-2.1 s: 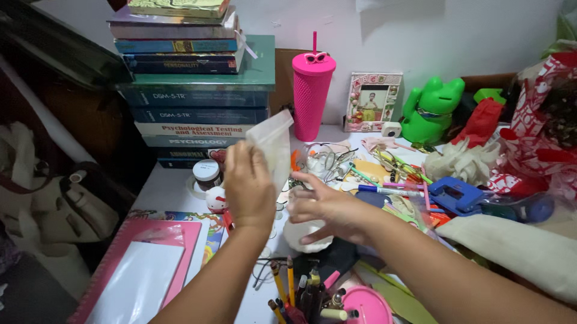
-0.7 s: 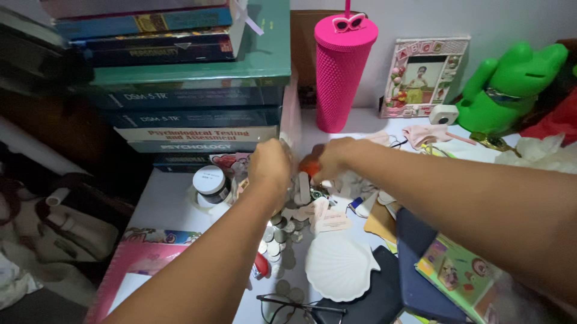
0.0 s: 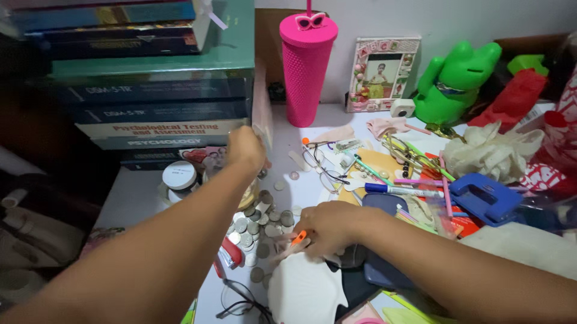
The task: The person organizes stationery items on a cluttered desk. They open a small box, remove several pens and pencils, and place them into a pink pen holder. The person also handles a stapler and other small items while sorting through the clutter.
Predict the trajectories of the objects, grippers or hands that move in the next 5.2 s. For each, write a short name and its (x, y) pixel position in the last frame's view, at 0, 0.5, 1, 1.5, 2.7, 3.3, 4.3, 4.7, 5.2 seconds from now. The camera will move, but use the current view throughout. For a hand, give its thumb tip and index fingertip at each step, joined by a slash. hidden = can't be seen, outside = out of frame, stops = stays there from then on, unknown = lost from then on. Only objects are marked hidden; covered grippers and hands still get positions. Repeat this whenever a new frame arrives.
translucent flat pouch: (262, 110) (254, 119) stops
orange mini glue gun: (299, 238) (277, 236) stops
clear glass jar: hidden (343, 217) (344, 231) (330, 229) (318, 230) stops
thin wire-rimmed eyeglasses: (323, 167) (325, 161) (326, 157) (344, 201) (334, 199) stops
left hand: (258, 147)/(258, 154) (300, 165)/(275, 163) (349, 226)/(332, 203) (338, 258)/(315, 221) (245, 285)/(278, 293) outside outside outside outside
right hand: (314, 255)/(298, 237) (323, 160)/(325, 144) (333, 162)/(333, 164) (357, 177)/(353, 178) (378, 316)/(364, 293) outside outside outside outside

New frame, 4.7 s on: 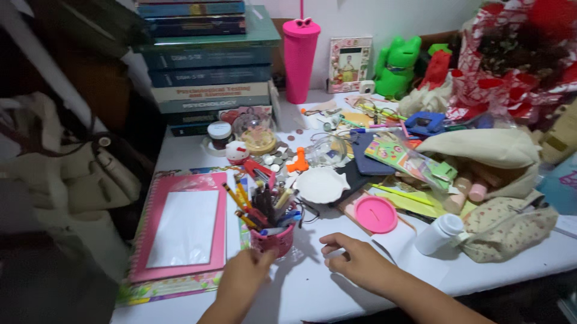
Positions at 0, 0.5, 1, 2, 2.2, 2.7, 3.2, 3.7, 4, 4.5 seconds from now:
pink pen holder full of pens: (272, 235) (257, 236) stops
green colored-pencil box: (408, 160) (408, 160) (408, 160) (404, 162) (396, 164) (357, 159) (358, 172) (365, 181) (351, 171) (373, 161)
clear plastic wrapper: (426, 171) (426, 171) (426, 171) (427, 169) (427, 171) (417, 183) hidden hidden hidden hidden
left hand: (278, 252)/(262, 266) (334, 248)/(335, 247) (385, 210)/(384, 207) (404, 176)/(408, 182) (405, 174)/(409, 183) (373, 167)/(374, 173) (356, 173)/(360, 181) (369, 155)/(375, 181) (353, 144)/(359, 159) (351, 141)/(375, 145)
right hand: (329, 264)/(321, 242) (361, 240)/(353, 227) (428, 196)/(418, 186) (441, 207)/(427, 194) (446, 193)/(438, 188) (440, 192)/(434, 175) (404, 182)/(395, 167) (411, 186)/(398, 174) (440, 174)/(441, 152) (445, 185)/(441, 171)

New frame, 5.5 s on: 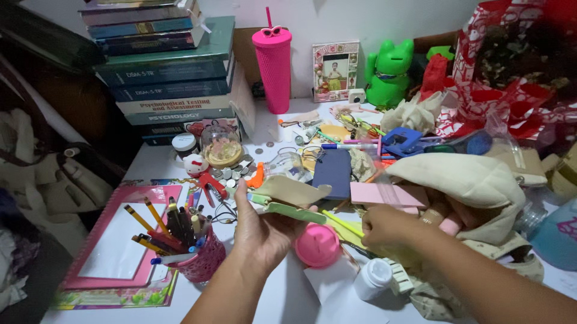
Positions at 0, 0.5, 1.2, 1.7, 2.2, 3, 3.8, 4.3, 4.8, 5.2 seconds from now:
green colored-pencil box: (281, 202) (280, 171) (288, 177) (295, 179) (320, 190) (292, 198) (278, 181) (265, 189) (279, 199) (280, 198)
neon yellow pencil: (344, 224) (378, 211) (348, 204) (337, 206) hidden hidden hidden hidden hidden hidden
orange pencil: hidden hidden hidden hidden hidden hidden (358, 176) (435, 212) (375, 225) (361, 223)
left hand: (237, 180)/(287, 182) (243, 157)/(278, 161) (256, 152)/(293, 166) (268, 151)/(303, 166) (291, 156)/(332, 174) (262, 168)/(300, 185) (246, 157)/(279, 171) (230, 166)/(264, 177) (248, 174)/(287, 190) (248, 172)/(288, 192)
right hand: (369, 241)/(370, 236) (423, 230)/(412, 234) (369, 218)/(372, 216) (346, 211)/(353, 205) (363, 222)/(360, 218) (339, 221)/(331, 211) (372, 224)/(372, 217) (371, 193)/(367, 203) (316, 210)/(324, 215) (326, 215)/(331, 217)

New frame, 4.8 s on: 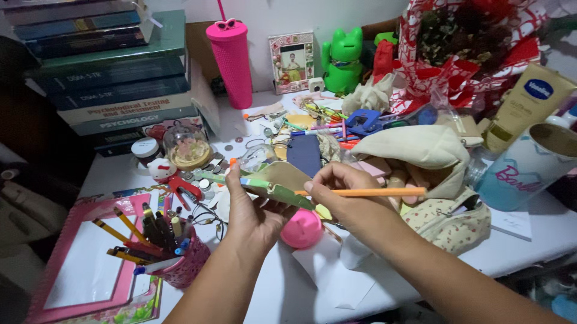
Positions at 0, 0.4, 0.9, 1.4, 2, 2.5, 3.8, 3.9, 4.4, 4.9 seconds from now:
green colored-pencil box: (266, 186) (266, 185) (276, 186) (301, 178) (323, 175) (343, 176) (354, 174) stops
orange pencil: (362, 192) (351, 192) (351, 200) (356, 194) (370, 180) (381, 176) (371, 182) (368, 181) (365, 186) (373, 183)
left hand: (232, 165)/(271, 177) (232, 163)/(272, 179) (239, 162)/(286, 175) (266, 155)/(303, 164) (284, 157)/(320, 156) (306, 159)/(341, 156) (321, 151)/(351, 154) (320, 152)/(352, 153) (319, 158)/(354, 157) (321, 159)/(361, 161)
right hand: (308, 188)/(315, 192) (318, 190)/(322, 192) (334, 200)/(337, 197) (364, 196)/(366, 195) (393, 188)/(372, 181) (401, 177)/(389, 180) (394, 187)/(380, 185) (393, 184)/(380, 185) (390, 191)/(383, 190) (393, 182)/(381, 182)

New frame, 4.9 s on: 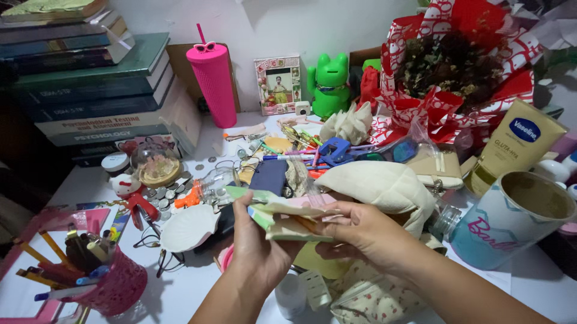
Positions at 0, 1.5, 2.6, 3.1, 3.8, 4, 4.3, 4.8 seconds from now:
green colored-pencil box: (281, 216) (250, 212) (265, 206) (275, 219) (264, 190) (271, 190) (270, 194) (281, 199)
pink pencil: (316, 157) (316, 157) (323, 155) (325, 176) (349, 191) (339, 192) (316, 197) (315, 205)
left hand: (248, 193)/(296, 198) (243, 218)/(252, 215) (257, 206)/(271, 208) (250, 204)/(274, 211) (232, 183)/(256, 187) (236, 184)/(261, 188) (237, 184)/(264, 193) (247, 188)/(274, 194)
right hand: (319, 226)/(314, 223) (305, 198)/(305, 191) (338, 176)/(331, 171) (352, 204)/(332, 196) (405, 190)/(384, 189) (378, 192)/(356, 189) (336, 201)/(334, 193) (321, 206)/(317, 204)

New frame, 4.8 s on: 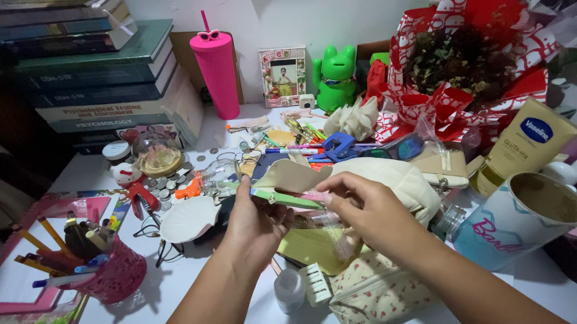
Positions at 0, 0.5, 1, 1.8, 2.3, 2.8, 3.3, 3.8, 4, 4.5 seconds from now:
green colored-pencil box: (281, 191) (291, 198) (281, 203) (264, 196) (265, 197) (256, 204) (253, 207) (253, 198) (254, 202) (264, 207)
pink pencil: (316, 198) (317, 211) (305, 208) (289, 203) (290, 203) (281, 206) (279, 206) hidden hidden hidden
blue pencil: hidden hidden hidden (366, 145) (366, 145) (366, 145) (346, 132) (312, 192) (297, 205) (296, 211)
cream lace cloth: (299, 170) (299, 170) (299, 170) (299, 170) (299, 170) (293, 172) (291, 173) (310, 164) stops
left hand: (246, 179)/(274, 186) (260, 182)/(295, 185) (274, 196)/(298, 195) (246, 184)/(268, 186) (250, 184)/(274, 188) (235, 197)/(257, 193) (230, 202)/(251, 194) (233, 189)/(253, 186) (242, 192)/(260, 194) (254, 197)/(266, 200)
right hand: (322, 200)/(317, 197) (328, 213)/(331, 213) (323, 228)/(319, 217) (306, 176)/(307, 171) (314, 190)/(311, 181) (311, 182)/(308, 171) (322, 150)/(311, 136) (325, 198)/(314, 199) (320, 214)/(306, 202) (314, 215)/(314, 209)

